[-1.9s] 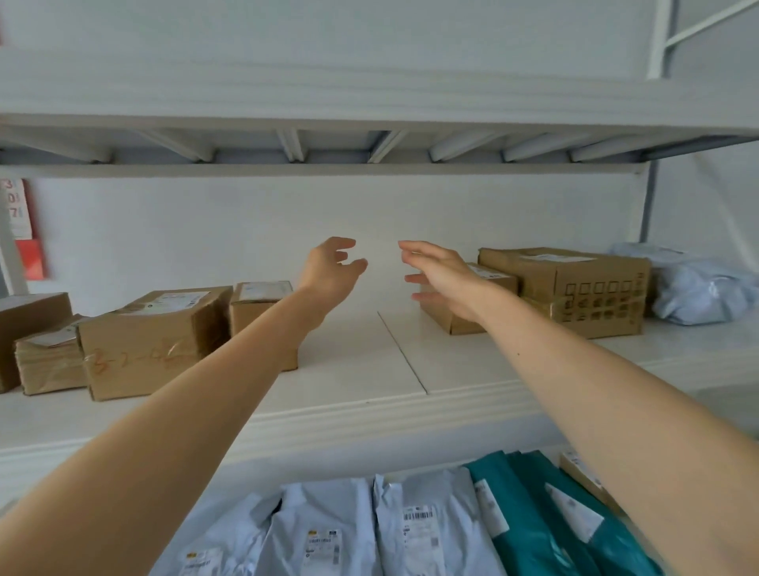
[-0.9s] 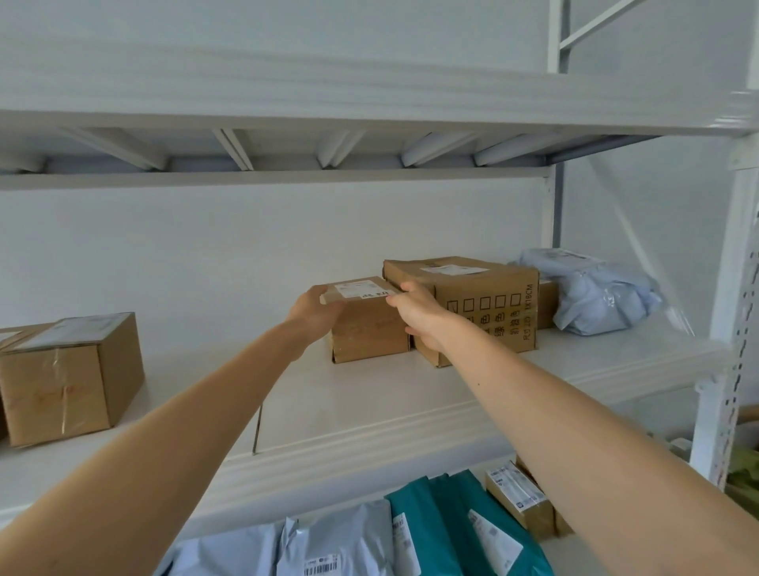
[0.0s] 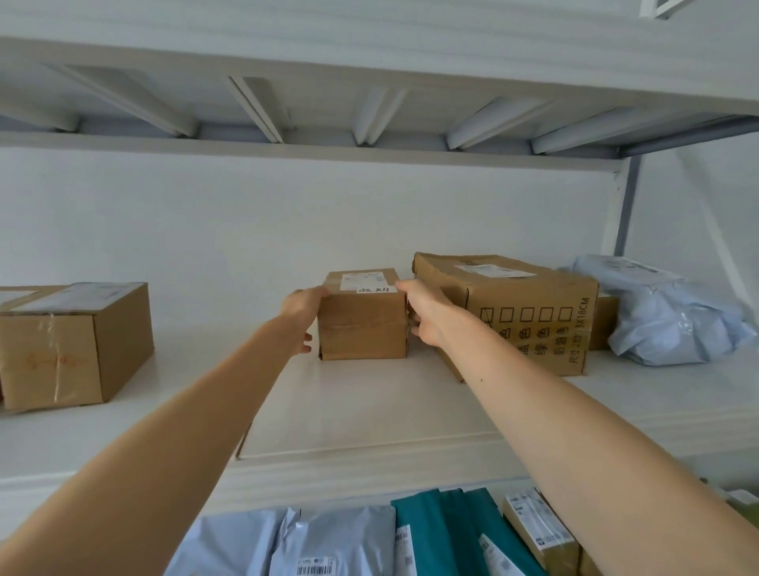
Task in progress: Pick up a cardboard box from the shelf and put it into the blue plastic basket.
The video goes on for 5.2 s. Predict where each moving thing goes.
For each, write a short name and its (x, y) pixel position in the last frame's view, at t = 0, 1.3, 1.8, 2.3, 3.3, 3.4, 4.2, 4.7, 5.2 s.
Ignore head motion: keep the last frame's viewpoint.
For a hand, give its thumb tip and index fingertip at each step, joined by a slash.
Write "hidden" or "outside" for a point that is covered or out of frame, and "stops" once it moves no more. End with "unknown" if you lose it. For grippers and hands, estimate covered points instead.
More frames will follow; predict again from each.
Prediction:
medium cardboard box with handwritten sticker: (362, 314) (316, 279) (283, 297) (344, 332) outside outside outside outside outside
left hand: (326, 290)/(319, 301) (275, 318)/(254, 269) (194, 381)/(183, 295) (249, 456)/(238, 344) outside outside outside outside outside/(755, 549)
right hand: (395, 285)/(394, 291) (358, 305)/(360, 259) (330, 350)/(337, 281) (413, 416)/(422, 323) outside outside outside outside outside

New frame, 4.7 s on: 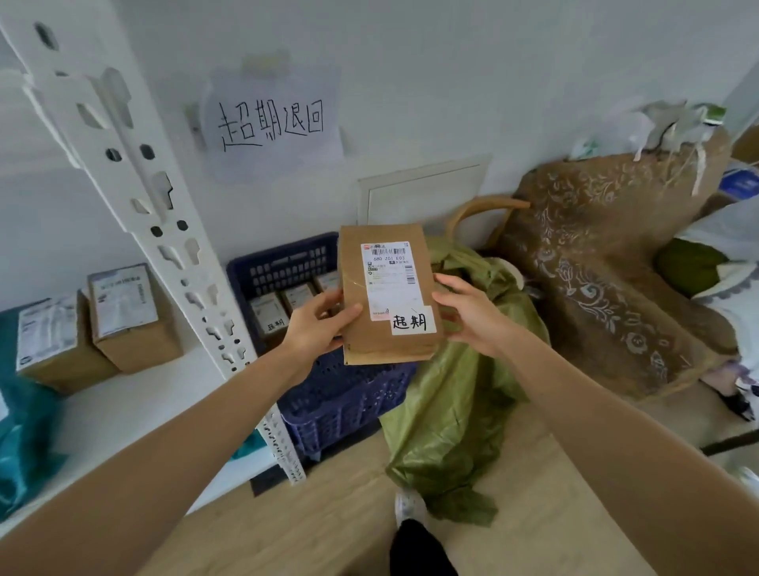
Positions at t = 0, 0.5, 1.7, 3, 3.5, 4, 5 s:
medium cardboard box with handwritten sticker: (389, 293) (358, 290) (340, 343) (349, 338) stops
left hand: (359, 304)/(348, 287) (340, 303)/(326, 294) (329, 354)/(311, 334) (340, 344)/(323, 328) (339, 318)/(323, 302) (353, 286)/(330, 255) outside
right hand: (432, 296)/(428, 276) (394, 282)/(383, 267) (362, 333)/(352, 314) (360, 325)/(357, 309) (361, 295)/(356, 281) (382, 260)/(369, 242) (176, 332)/(124, 234)

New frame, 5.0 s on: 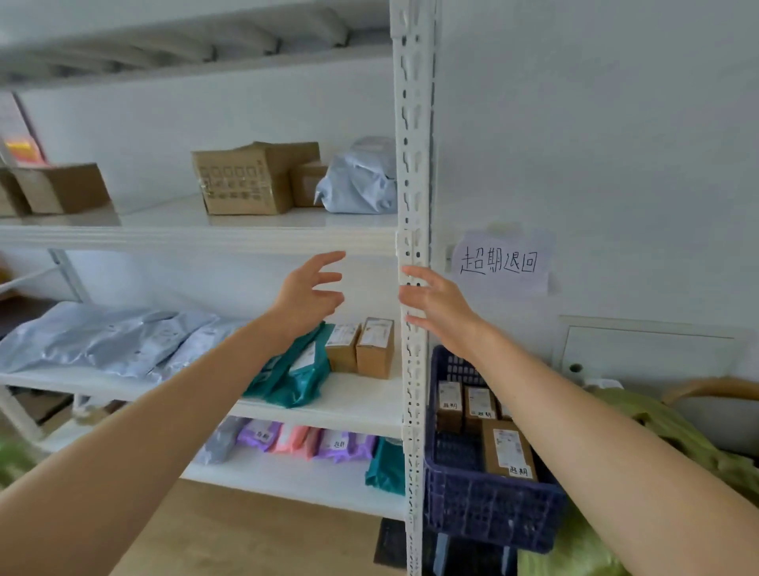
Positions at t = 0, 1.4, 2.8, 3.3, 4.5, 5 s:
large cardboard box with printed checkboxes: (251, 178) (251, 178) (233, 177) (171, 168) (58, 168) (101, 161)
left hand: (342, 295)/(346, 253) (178, 156)/(181, 133) (198, 150)/(209, 157) (124, 154)/(133, 140) outside/(23, 160) (35, 157)/(63, 145)
right hand: (398, 294)/(398, 267) (245, 156)/(243, 136) (245, 148)/(253, 150) (182, 147)/(205, 138) (64, 196)/(89, 142) (114, 163)/(132, 142)

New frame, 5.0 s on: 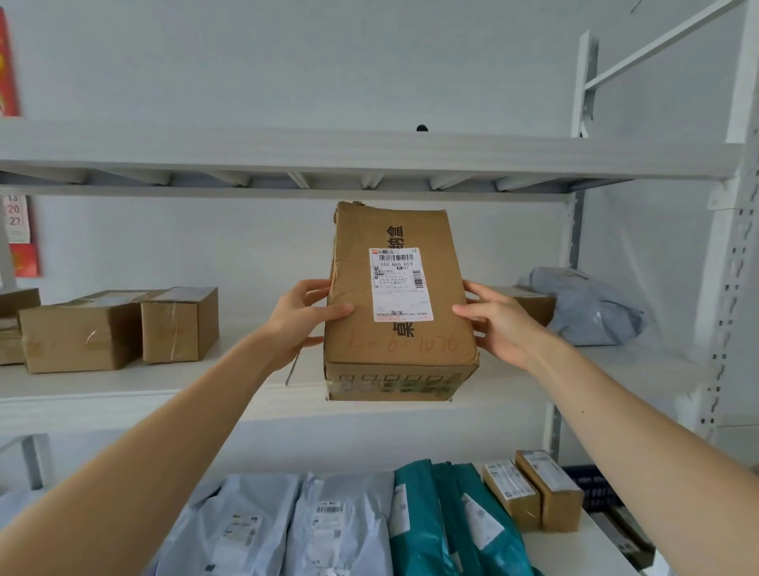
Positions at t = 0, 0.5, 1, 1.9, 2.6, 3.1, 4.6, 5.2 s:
large cardboard box with printed checkboxes: (396, 302) (353, 307) (347, 316) stops
small cardboard box with handwritten sticker: (528, 306) (528, 306) (528, 306) (528, 306) (528, 306) (528, 306) (514, 288) (512, 293)
left hand: (358, 302)/(337, 280) (309, 275)/(314, 284) (305, 283)/(308, 295) (321, 255)/(323, 247) (468, 242)/(470, 233) (526, 281)/(513, 282) (504, 295)/(482, 278) (498, 317)/(482, 285)
right hand: (449, 307)/(447, 281) (397, 276)/(392, 280) (388, 282)/(386, 287) (398, 260)/(397, 255) (514, 254)/(507, 246) (565, 284)/(558, 281) (539, 303)/(532, 273) (537, 326)/(534, 283)

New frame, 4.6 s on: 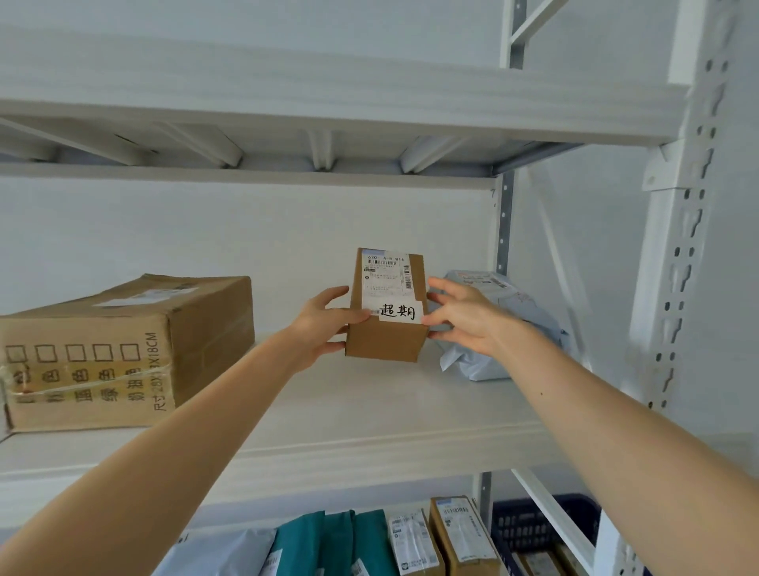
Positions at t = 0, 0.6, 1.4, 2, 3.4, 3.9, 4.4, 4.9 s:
small cardboard box with handwritten sticker: (388, 304) (356, 317) (509, 393) outside outside outside outside outside
left hand: (370, 315)/(352, 289) (323, 356)/(314, 303) (470, 460)/(448, 363) outside outside/(676, 560) outside outside outside
right hand: (421, 326)/(423, 281) (392, 368)/(398, 300) (578, 508)/(587, 388) outside outside outside/(660, 568) outside outside

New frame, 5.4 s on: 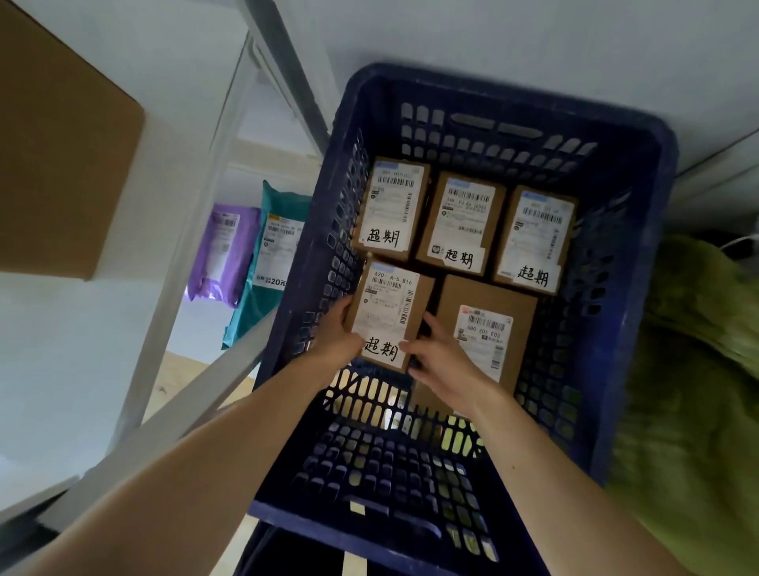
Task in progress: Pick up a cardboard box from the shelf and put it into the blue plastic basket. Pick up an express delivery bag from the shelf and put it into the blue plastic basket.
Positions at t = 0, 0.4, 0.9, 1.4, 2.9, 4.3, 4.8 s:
left hand: (365, 344)/(359, 297) (366, 338)/(363, 294) (368, 343)/(367, 302) (377, 391)/(378, 334) unknown
right hand: (392, 350)/(416, 314) (393, 345)/(421, 311) (395, 345)/(423, 312) (430, 379)/(432, 340) unknown

